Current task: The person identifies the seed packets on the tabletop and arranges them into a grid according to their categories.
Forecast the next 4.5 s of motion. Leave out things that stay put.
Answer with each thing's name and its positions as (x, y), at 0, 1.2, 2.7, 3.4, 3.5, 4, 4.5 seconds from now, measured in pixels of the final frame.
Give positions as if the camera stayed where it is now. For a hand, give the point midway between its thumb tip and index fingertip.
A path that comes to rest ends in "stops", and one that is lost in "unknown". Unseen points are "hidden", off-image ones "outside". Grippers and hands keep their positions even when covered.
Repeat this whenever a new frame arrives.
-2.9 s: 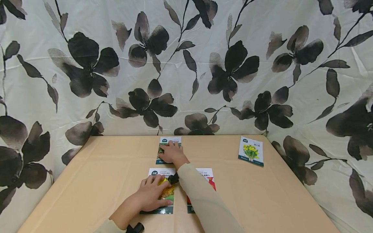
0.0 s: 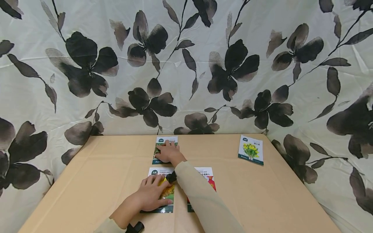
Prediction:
left hand: (170, 195) (171, 195) (170, 205) stops
right hand: (154, 151) (153, 151) (164, 150) (193, 147) (198, 147) (218, 149) (234, 151)

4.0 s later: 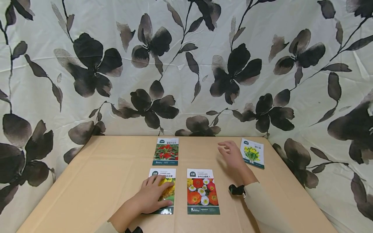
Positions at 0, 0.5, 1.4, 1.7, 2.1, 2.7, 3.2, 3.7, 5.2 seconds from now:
right hand: (218, 146) (233, 147) (245, 150) (245, 151) (246, 151) (244, 150) (244, 150) (244, 150) (241, 150)

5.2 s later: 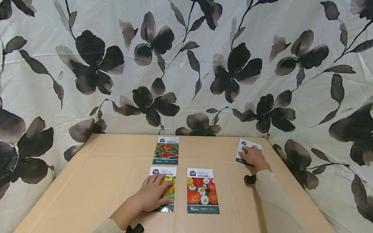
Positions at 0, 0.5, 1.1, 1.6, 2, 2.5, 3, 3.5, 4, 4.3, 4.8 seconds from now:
white leafy greens seed packet: (249, 153) (246, 153) (243, 153) (241, 154) (239, 155) (235, 155) (232, 155) (227, 154) (224, 152) (222, 152) (220, 151)
right hand: (242, 151) (239, 151) (236, 152) (233, 153) (231, 153) (227, 153) (223, 153) (219, 152) (215, 151) (213, 151) (211, 151)

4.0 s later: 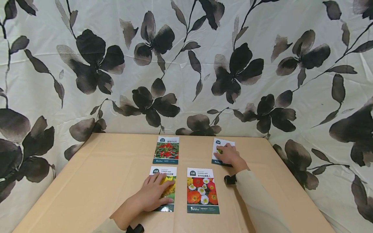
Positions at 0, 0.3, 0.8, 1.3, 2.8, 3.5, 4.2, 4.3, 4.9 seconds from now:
white leafy greens seed packet: (224, 152) (222, 152) (220, 151) (217, 151) (213, 151) (209, 148) (209, 148) (209, 148) (206, 149)
right hand: (215, 151) (214, 151) (211, 151) (208, 150) (203, 150) (199, 148) (199, 148) (199, 148) (196, 149)

